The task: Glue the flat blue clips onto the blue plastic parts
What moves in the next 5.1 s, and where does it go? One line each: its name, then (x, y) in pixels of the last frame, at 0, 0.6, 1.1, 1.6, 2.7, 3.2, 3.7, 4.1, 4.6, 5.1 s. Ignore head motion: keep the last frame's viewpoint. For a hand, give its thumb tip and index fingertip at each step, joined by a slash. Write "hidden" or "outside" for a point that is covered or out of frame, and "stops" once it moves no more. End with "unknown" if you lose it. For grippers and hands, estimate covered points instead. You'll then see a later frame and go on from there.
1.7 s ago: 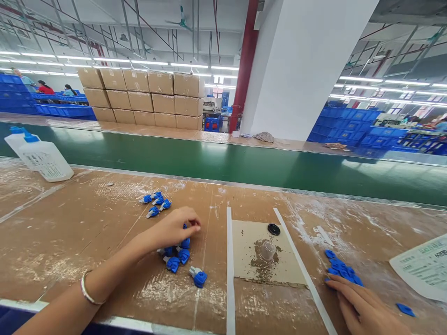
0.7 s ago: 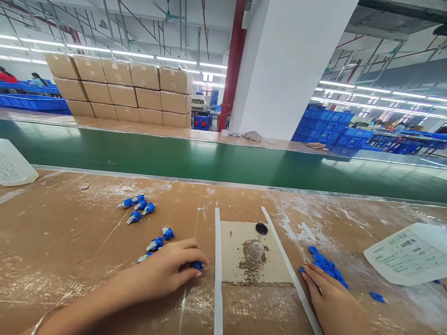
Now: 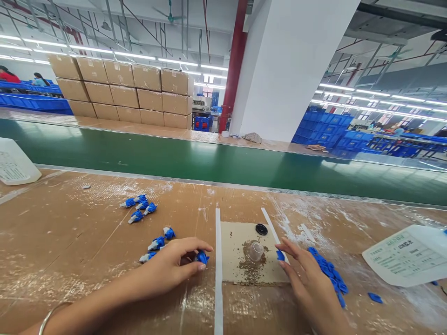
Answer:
blue plastic part with white tip: (202, 258) (200, 254) (205, 263) (205, 271) hidden hidden hidden hidden hidden hidden
flat blue clip: (281, 255) (256, 249) (248, 256) (215, 270) hidden hidden hidden hidden hidden hidden
blue plastic part with white tip: (169, 233) (169, 233) (169, 233) (169, 233) (169, 233) (170, 237) (165, 240) (165, 237) (174, 225) (200, 256)
flat blue clip: hidden hidden hidden hidden hidden hidden hidden (259, 250) (256, 250) (232, 266)
left hand: (203, 265)/(212, 255) (206, 260)/(207, 255) (208, 270)/(210, 254) (208, 286)/(212, 249) (159, 209)/(166, 206) (173, 242)/(178, 237) (165, 246)/(173, 243) (162, 245)/(173, 242) (177, 228)/(182, 224) (200, 256)/(206, 242)
right hand: (284, 260)/(282, 240) (263, 252)/(261, 231) (254, 257)/(252, 238) (222, 273)/(225, 251) unknown

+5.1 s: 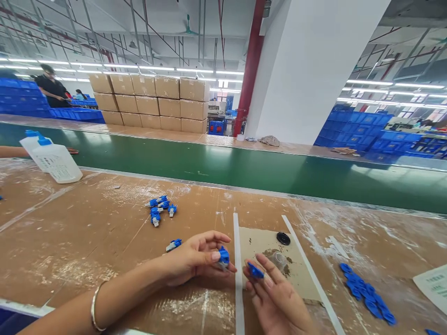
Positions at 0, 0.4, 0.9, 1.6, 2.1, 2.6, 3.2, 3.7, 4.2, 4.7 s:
blue plastic part with white tip: (223, 257) (222, 266) (222, 268) (213, 255) (206, 231) (176, 204) stops
flat blue clip: (256, 271) (239, 262) (232, 261) hidden hidden hidden hidden hidden hidden hidden
blue plastic part with white tip: (188, 251) (188, 251) (188, 251) (188, 251) (188, 251) (188, 251) (188, 251) (186, 252) (196, 242) (202, 232)
left hand: (223, 257)/(228, 244) (225, 257)/(230, 247) (225, 258)/(229, 247) (224, 257)/(225, 241) (213, 229)/(211, 221) (169, 203)/(176, 201) (188, 217)/(190, 215) (181, 258)/(190, 250) (193, 248)/(202, 240) (204, 240)/(207, 234)
right hand: (266, 276)/(260, 257) (247, 265)/(245, 250) (237, 266)/(242, 250) (228, 275)/(235, 255) (288, 285)/(275, 286) (300, 302)/outside (356, 286)/(342, 277) (350, 286)/(347, 288) unknown

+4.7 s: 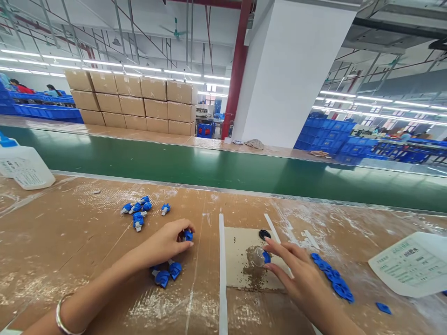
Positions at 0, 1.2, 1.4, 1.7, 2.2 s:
blue plastic part with white tip: (187, 235) (209, 270) (208, 272) (208, 269) (200, 263)
flat blue clip: (266, 257) (235, 268) (225, 269) (222, 269) hidden
left hand: (190, 243)/(193, 237) (212, 281)/(218, 242) (212, 283)/(218, 242) (212, 278)/(218, 244) (214, 273)/(215, 249)
right hand: (274, 264)/(269, 240) (243, 270)/(237, 250) (234, 272)/(228, 252) (228, 273)/(229, 253) (209, 277)/(212, 260)

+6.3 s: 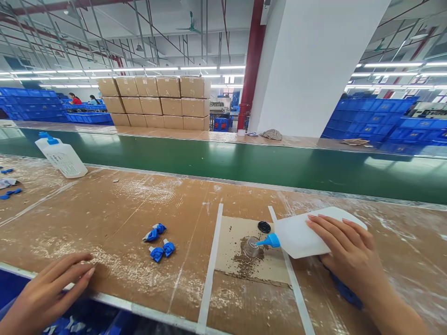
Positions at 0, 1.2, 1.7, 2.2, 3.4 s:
white glue bottle with blue nozzle: (314, 233) (337, 222) (428, 256) stops
blue plastic part with white tip: (159, 229) (203, 227) (201, 233) (201, 235) (201, 240)
left hand: (90, 272)/(104, 260) (201, 234)/(212, 222) (198, 236)/(204, 233) (198, 237)/(204, 235) (198, 243)/(205, 242)
right hand: (331, 240)/(308, 222) (332, 229)/(352, 212) (382, 250)/(416, 243) (393, 261)/outside (330, 290)/(325, 282)

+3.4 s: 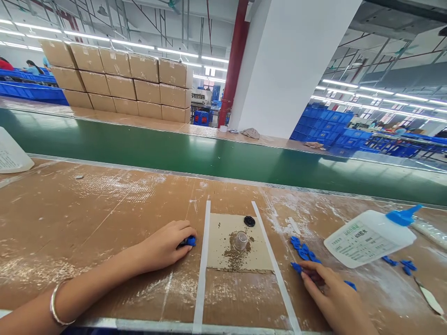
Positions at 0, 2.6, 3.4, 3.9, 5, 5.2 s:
flat blue clip: (297, 268) (299, 271) (298, 272) (298, 274) (246, 243) (241, 241)
left hand: (190, 245)/(197, 243) (191, 245)/(198, 242) (192, 245)/(198, 242) (192, 245)/(199, 243) (200, 252)/(203, 245) (200, 259)/(201, 248)
right hand: (305, 272)/(300, 265) (268, 308)/(265, 287) (303, 275)/(291, 258) (303, 276)/(289, 256) (250, 245)/(251, 217) (246, 245)/(242, 217)

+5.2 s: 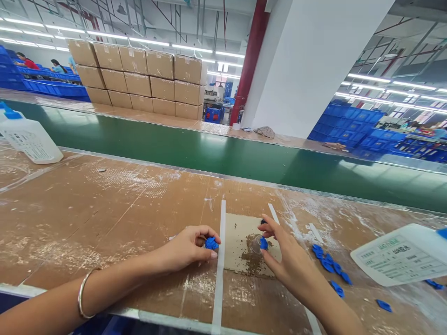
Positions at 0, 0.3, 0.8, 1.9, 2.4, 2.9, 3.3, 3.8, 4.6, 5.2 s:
blue plastic part with white tip: (211, 245) (215, 244) (219, 253) hidden hidden (173, 210) (173, 210) (173, 210) (173, 210) hidden
flat blue clip: (263, 244) (262, 245) (234, 256) hidden hidden hidden hidden hidden hidden hidden
blue plastic part with white tip: hidden hidden (185, 236) (185, 236) (189, 237) (193, 235) (217, 255) (218, 260) (215, 255) hidden
flat blue clip: (337, 288) (337, 288) (337, 288) hidden (337, 292) (301, 266) (270, 244) (248, 258) hidden hidden
left hand: (220, 259)/(220, 246) (222, 254)/(226, 242) (223, 254)/(229, 235) (179, 212)/(185, 215) (191, 237)/(195, 232) (194, 245)/(198, 240) (219, 257)/(222, 255) (222, 259)/(228, 262) (222, 265)/(225, 263) (182, 211)/(187, 209)
right hand: (266, 248)/(262, 219) (264, 249)/(262, 219) (242, 262)/(251, 232) (338, 285)/(335, 278) (339, 293)/(329, 287) unknown

